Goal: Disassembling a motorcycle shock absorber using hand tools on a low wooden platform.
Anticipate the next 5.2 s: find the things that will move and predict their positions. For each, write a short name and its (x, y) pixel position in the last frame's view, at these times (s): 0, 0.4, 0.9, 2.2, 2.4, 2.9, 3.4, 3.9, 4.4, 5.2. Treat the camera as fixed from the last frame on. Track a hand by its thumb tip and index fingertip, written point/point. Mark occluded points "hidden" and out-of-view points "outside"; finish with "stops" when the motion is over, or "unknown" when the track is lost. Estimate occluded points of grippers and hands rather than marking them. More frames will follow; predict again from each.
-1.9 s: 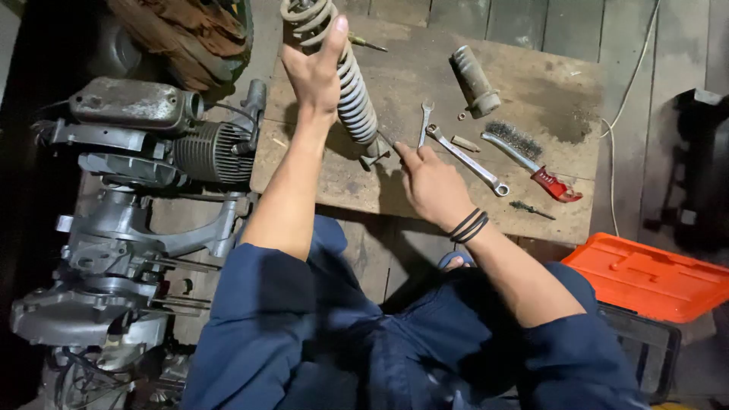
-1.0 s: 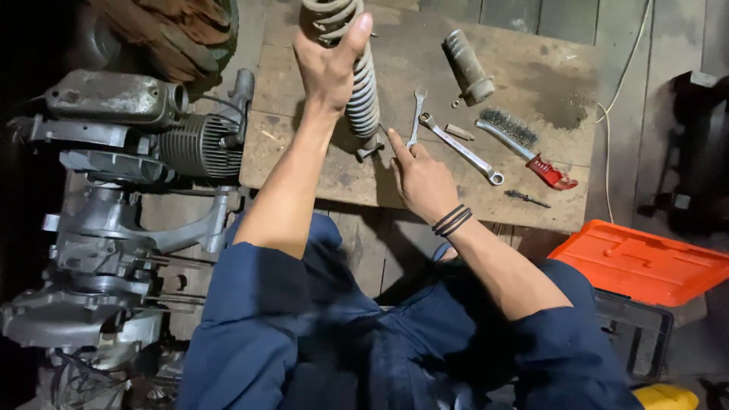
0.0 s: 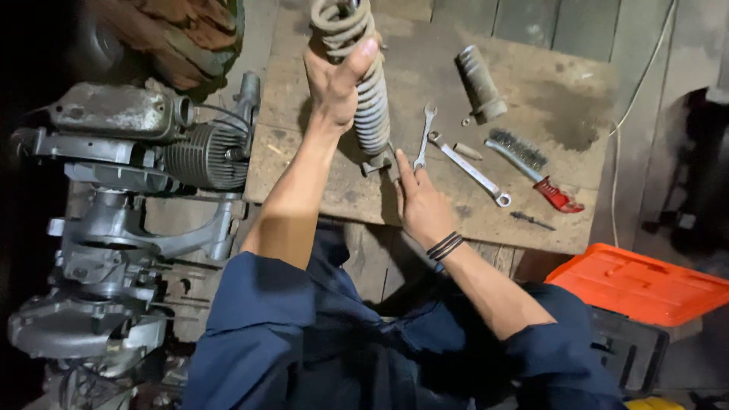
coil-spring shock absorber: (363, 87) (369, 102) (348, 90) (367, 119) (365, 115) (360, 123) (363, 110) (370, 97) (317, 101) (321, 98)
black-handled screwdriver: (400, 163) (401, 168) (421, 159) hidden hidden hidden hidden hidden (428, 178) (428, 178)
left hand: (374, 45)/(373, 32) (390, 57)/(382, 33) (371, 44)/(336, 13) (357, 124)/(349, 79) (349, 108)/(345, 72) (347, 125)/(348, 80) (355, 91)/(368, 83) (373, 73)/(341, 39) (308, 63)/(277, 41) (324, 58)/(289, 43)
right hand: (394, 185)/(400, 151) (398, 187)/(397, 153) (423, 176)/(423, 152) (447, 140)/(453, 156) (420, 156)/(452, 156) (412, 186)/(425, 167) (412, 169)/(424, 153) (412, 167)/(435, 157) (528, 138)/(526, 132) (543, 202)/(538, 209)

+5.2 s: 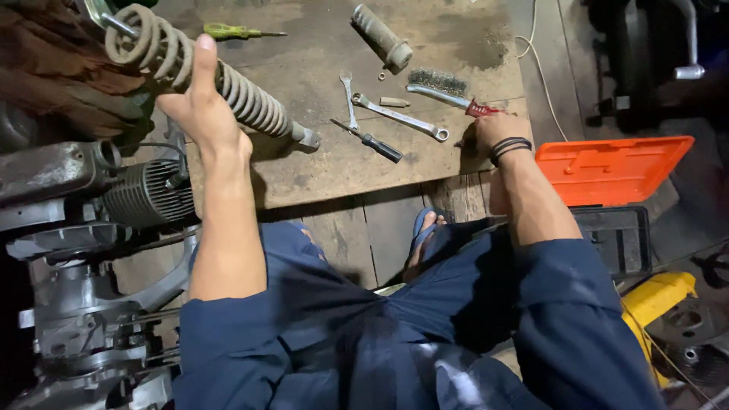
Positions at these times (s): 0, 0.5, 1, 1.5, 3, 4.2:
coil-spring shock absorber: (222, 87) (214, 90) (212, 89) (360, 82) (419, 95) (236, 102)
small dark tool bit: hidden hidden (474, 112) (635, 174) hidden hidden
small thin metal pick: hidden hidden hidden hidden (556, 257) (305, 113)
left hand: (204, 43)/(173, 45) (198, 50)/(154, 45) (192, 50)/(162, 54) (346, 47)/(341, 40) (409, 55)/(407, 54) (250, 76)/(232, 69)
right hand: (484, 129)/(483, 138) (473, 139)/(468, 134) (473, 124)/(479, 116) (631, 172)/(628, 168) (552, 263)/(562, 263) (306, 115)/(314, 109)

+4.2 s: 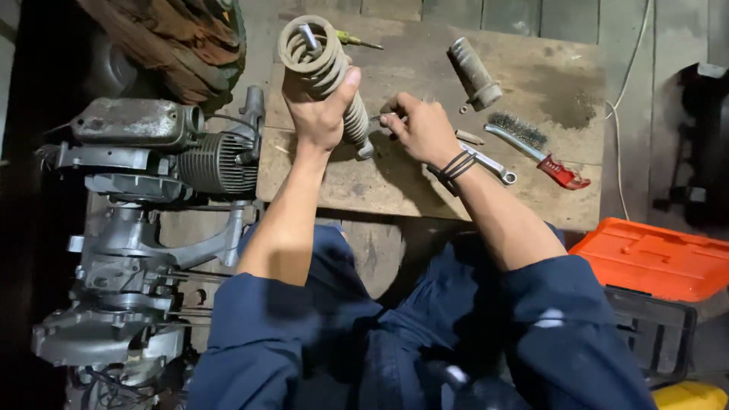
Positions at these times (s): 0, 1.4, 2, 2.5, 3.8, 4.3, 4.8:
coil-spring shock absorber: (336, 91) (312, 72) (309, 70) (316, 72) (317, 75) (328, 71) (328, 77)
left hand: (356, 71)/(342, 60) (315, 36)/(306, 26) (308, 30)/(278, 13) (325, 33)/(287, 15) (314, 43)/(274, 35) (334, 42)/(312, 33) (336, 44)/(289, 50)
right hand: (383, 117)/(391, 114) (380, 117)/(392, 120) (371, 128)/(386, 129) (379, 119)/(391, 124) (378, 115)/(390, 118) (377, 120)/(391, 122) (374, 128)/(388, 131)

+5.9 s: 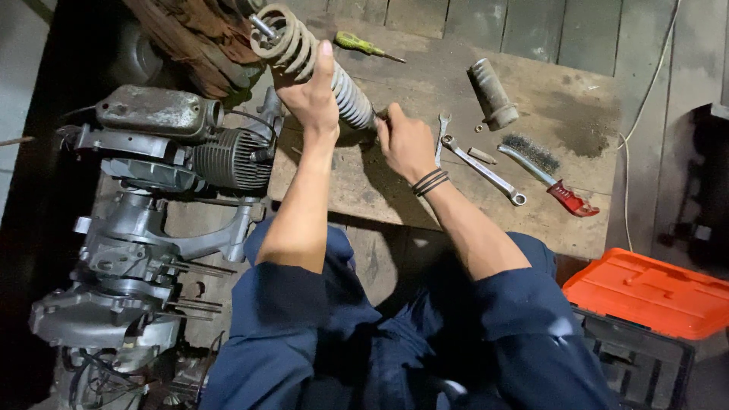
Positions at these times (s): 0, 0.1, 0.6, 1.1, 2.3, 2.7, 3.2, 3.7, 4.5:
coil-spring shock absorber: (326, 77) (324, 78) (325, 77) (325, 74) (321, 77) (322, 77) (318, 75) (354, 70) (365, 88)
small thin metal pick: (379, 116) (377, 124) (377, 120) (377, 128) (375, 124) (376, 124) (371, 129) (385, 128) (425, 116)
left hand: (326, 46)/(298, 31) (324, 44)/(308, 35) (324, 42)/(305, 33) (323, 35)/(307, 32) (320, 32)/(287, 25) (321, 35)/(285, 23) (316, 40)/(287, 34) (372, 63)/(338, 31) (380, 58)/(325, 38)
right hand: (376, 121)/(392, 123) (377, 128)/(388, 131) (375, 124)/(389, 127) (372, 135)/(387, 136) (374, 128)/(385, 130) (371, 131)/(385, 133) (368, 137)/(381, 135) (381, 136)/(395, 134) (424, 123)/(435, 125)

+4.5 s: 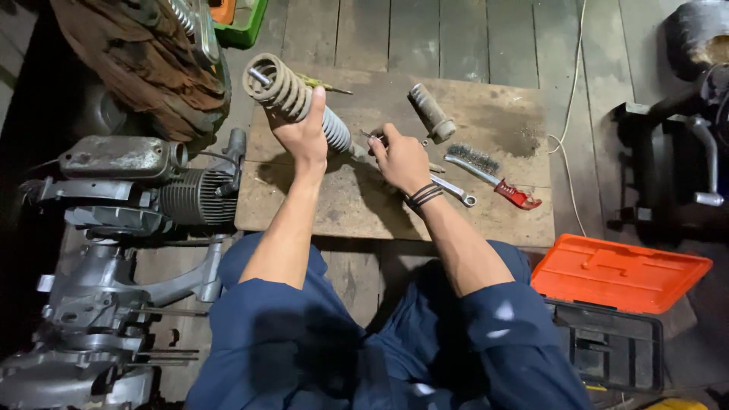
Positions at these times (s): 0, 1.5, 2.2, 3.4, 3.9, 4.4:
coil-spring shock absorber: (314, 116) (309, 106) (312, 101) (316, 109) (315, 106) (311, 101)
small thin metal pick: (372, 136) (375, 122) (366, 136) (364, 151) (375, 140) (367, 132)
left hand: (323, 89)/(273, 77) (318, 87)/(295, 72) (324, 78)/(284, 63) (324, 97)/(305, 82) (316, 77)/(295, 74) (308, 80)/(283, 75)
right hand: (373, 141)/(384, 142) (371, 125)/(379, 124) (365, 144)/(372, 139) (363, 159)/(374, 154) (369, 148)/(375, 141) (368, 137)/(369, 133)

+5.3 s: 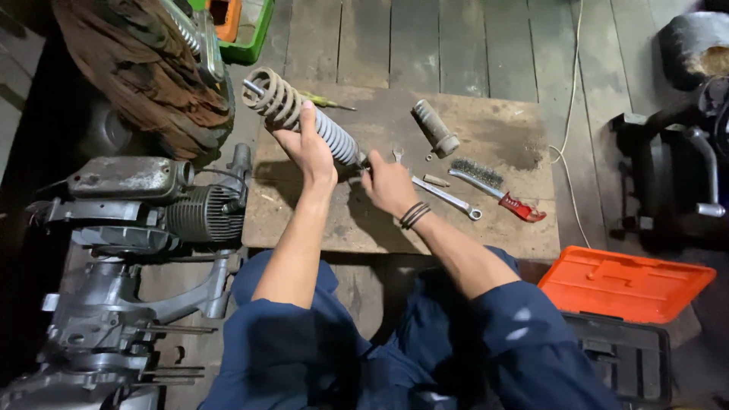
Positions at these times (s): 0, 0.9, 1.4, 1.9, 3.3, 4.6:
coil-spring shock absorber: (312, 124) (322, 126) (322, 125) (331, 118) (318, 123) (309, 124)
small thin metal pick: (366, 166) (370, 150) (385, 149) (396, 148) (367, 156) (357, 161)
left hand: (309, 104)/(277, 103) (328, 107)/(306, 91) (322, 103)/(297, 95) (345, 101)/(324, 90) (332, 106)/(297, 93) (314, 104)/(275, 98)
right hand: (365, 173)/(372, 169) (373, 155)/(374, 150) (388, 157)/(393, 152) (395, 153)/(397, 138) (365, 164)/(376, 163) (356, 169)/(364, 164)

